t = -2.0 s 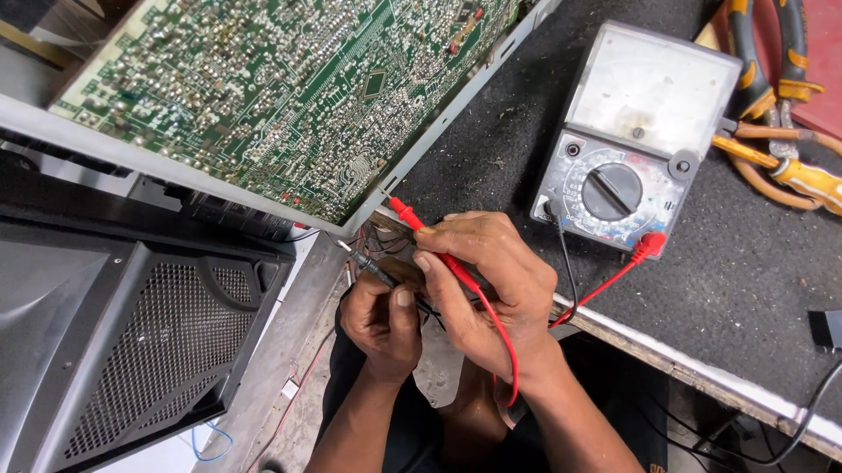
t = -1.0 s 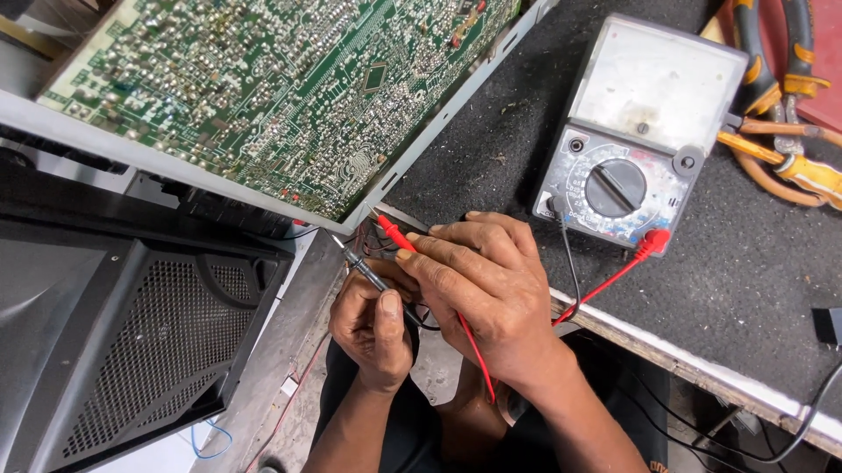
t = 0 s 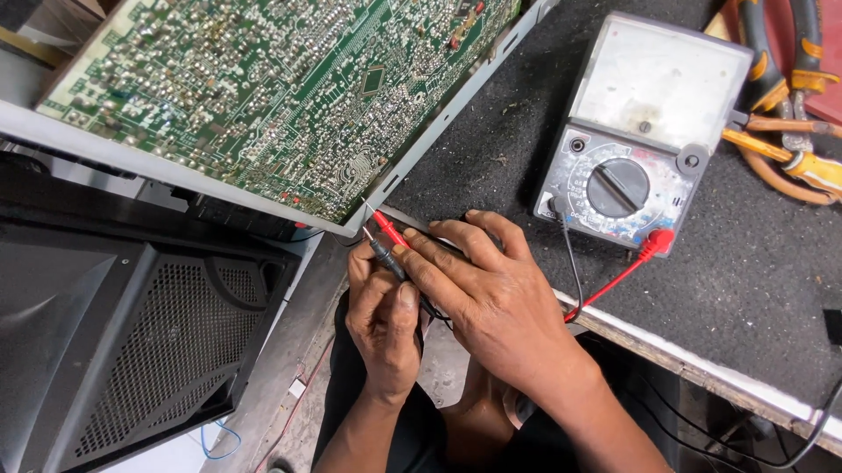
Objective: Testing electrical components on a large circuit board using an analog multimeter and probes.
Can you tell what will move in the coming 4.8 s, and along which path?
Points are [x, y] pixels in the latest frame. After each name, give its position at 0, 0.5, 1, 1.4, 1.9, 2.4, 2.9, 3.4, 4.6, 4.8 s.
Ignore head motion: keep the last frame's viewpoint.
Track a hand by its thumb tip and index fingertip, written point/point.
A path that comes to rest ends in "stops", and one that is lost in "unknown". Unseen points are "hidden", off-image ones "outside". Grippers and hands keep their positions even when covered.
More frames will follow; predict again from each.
red multimeter probe: [404, 246] [404, 247] [407, 245] [409, 247] [410, 245] [408, 242] [406, 242] [406, 237] [402, 232] [393, 228]
black multimeter probe: [397, 271] [405, 266] [414, 266] [449, 267] [480, 239] [446, 230] [430, 221] [417, 215] [413, 213] [414, 209]
left hand: [404, 290]/[415, 303] [408, 282]/[418, 297] [405, 280]/[424, 285] [419, 267]/[431, 258] [437, 271]/[429, 262] [434, 266]/[429, 259] [432, 267]/[426, 257] [430, 262]/[430, 257] stops
right hand: [424, 277]/[403, 250] [422, 292]/[404, 261] [413, 280]/[415, 262] [441, 290]/[452, 264] [476, 299]/[479, 276] [452, 256]/[432, 216] [426, 224]/[408, 203] [410, 219]/[397, 202] [406, 214]/[388, 197] [406, 216]/[390, 196]

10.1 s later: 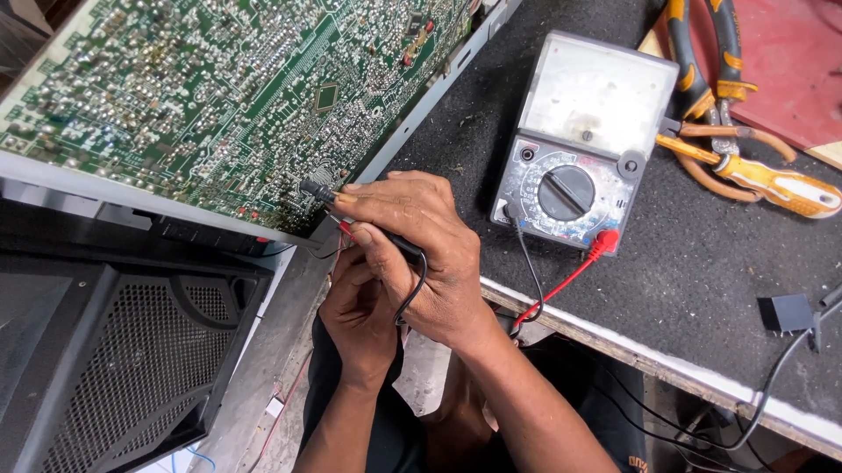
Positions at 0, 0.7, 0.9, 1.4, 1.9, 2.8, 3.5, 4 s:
black multimeter probe: [364, 222] [361, 222] [362, 222] [361, 225] [360, 225] [360, 224] [377, 235] [374, 246]
right hand: [360, 228]/[342, 210] [358, 226]/[337, 209] [358, 225]/[338, 211] [357, 229]/[337, 212] [357, 230]/[336, 211] [356, 230]/[337, 213] [371, 235]/[353, 223] [362, 245]/[342, 240]

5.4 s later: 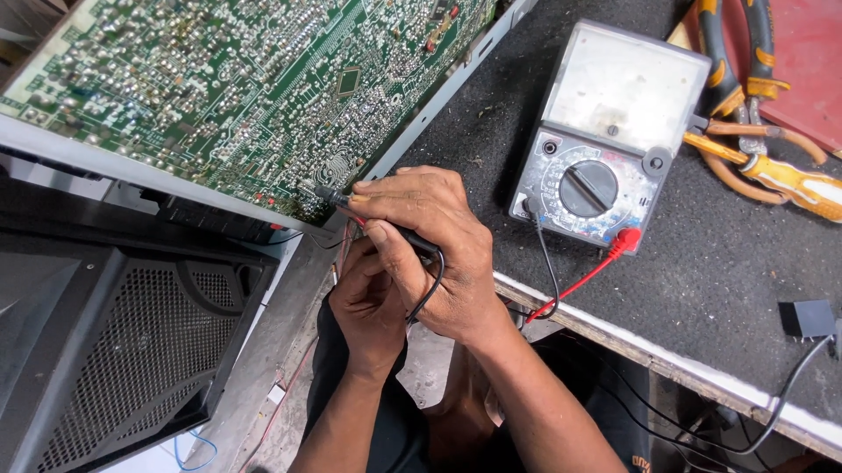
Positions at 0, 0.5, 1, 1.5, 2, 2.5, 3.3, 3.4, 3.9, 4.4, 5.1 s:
black multimeter probe: [380, 222] [383, 224] [385, 223] [377, 223] [379, 225] [381, 224] [396, 236] [397, 238] [383, 225] stops

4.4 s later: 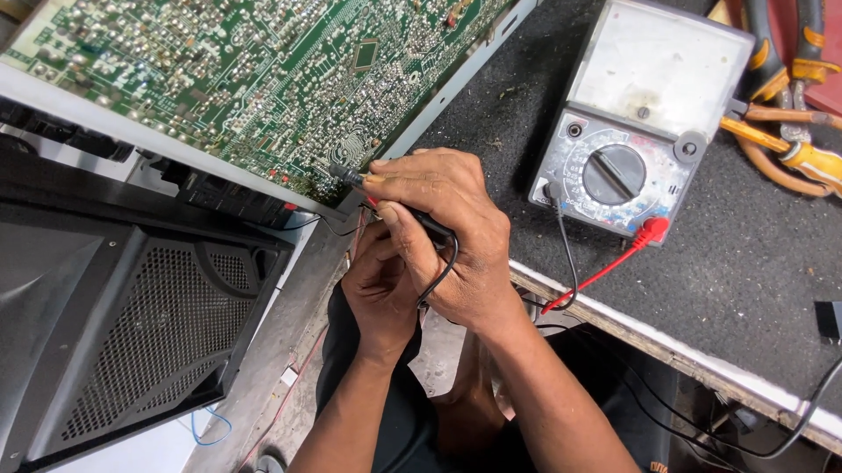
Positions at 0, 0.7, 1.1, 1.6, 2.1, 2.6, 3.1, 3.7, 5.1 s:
right hand: [386, 204]/[368, 190] [389, 206]/[372, 194] [401, 202]/[386, 193] [392, 200]/[378, 187] [389, 201]/[374, 185] [383, 203]/[367, 188] [381, 203]/[364, 189] [388, 201]/[371, 187] [389, 198]/[372, 183]

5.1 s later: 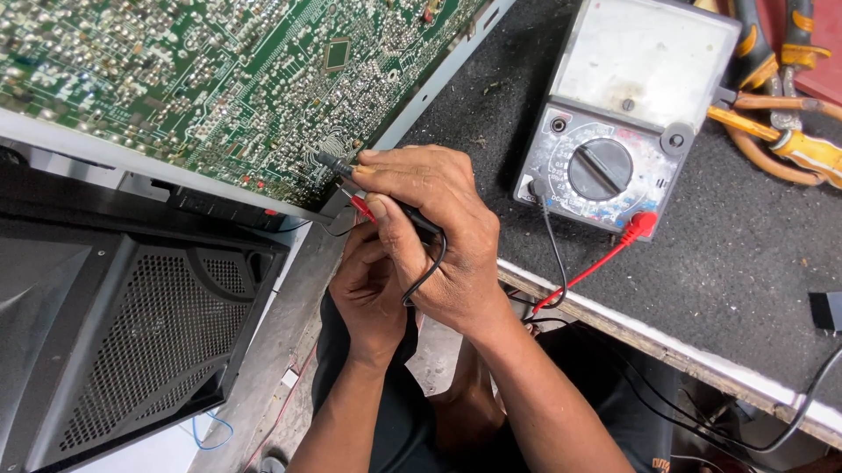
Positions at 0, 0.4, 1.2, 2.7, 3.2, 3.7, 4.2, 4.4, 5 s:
red multimeter probe: [375, 218] [374, 218] [375, 218] [377, 218] [375, 217] [375, 218] [376, 218] [377, 218] [391, 255]
black multimeter probe: [382, 196] [380, 196] [382, 194] [389, 196] [385, 192] [385, 192] [386, 193] [389, 193] [399, 285]
left hand: [407, 249]/[408, 245] [406, 248]/[409, 246] [408, 249]/[407, 244] [407, 252]/[406, 243] [407, 249]/[408, 244] [408, 249]/[407, 243] [407, 247]/[407, 243] [408, 248]/[408, 246] [407, 310]/[416, 294]
right hand: [376, 197]/[358, 182] [374, 197]/[357, 180] [374, 198]/[359, 181] [381, 194]/[369, 185] [380, 194]/[365, 178] [378, 194]/[362, 180] [379, 195]/[362, 178] [383, 196]/[368, 178] [396, 331]/[383, 263]

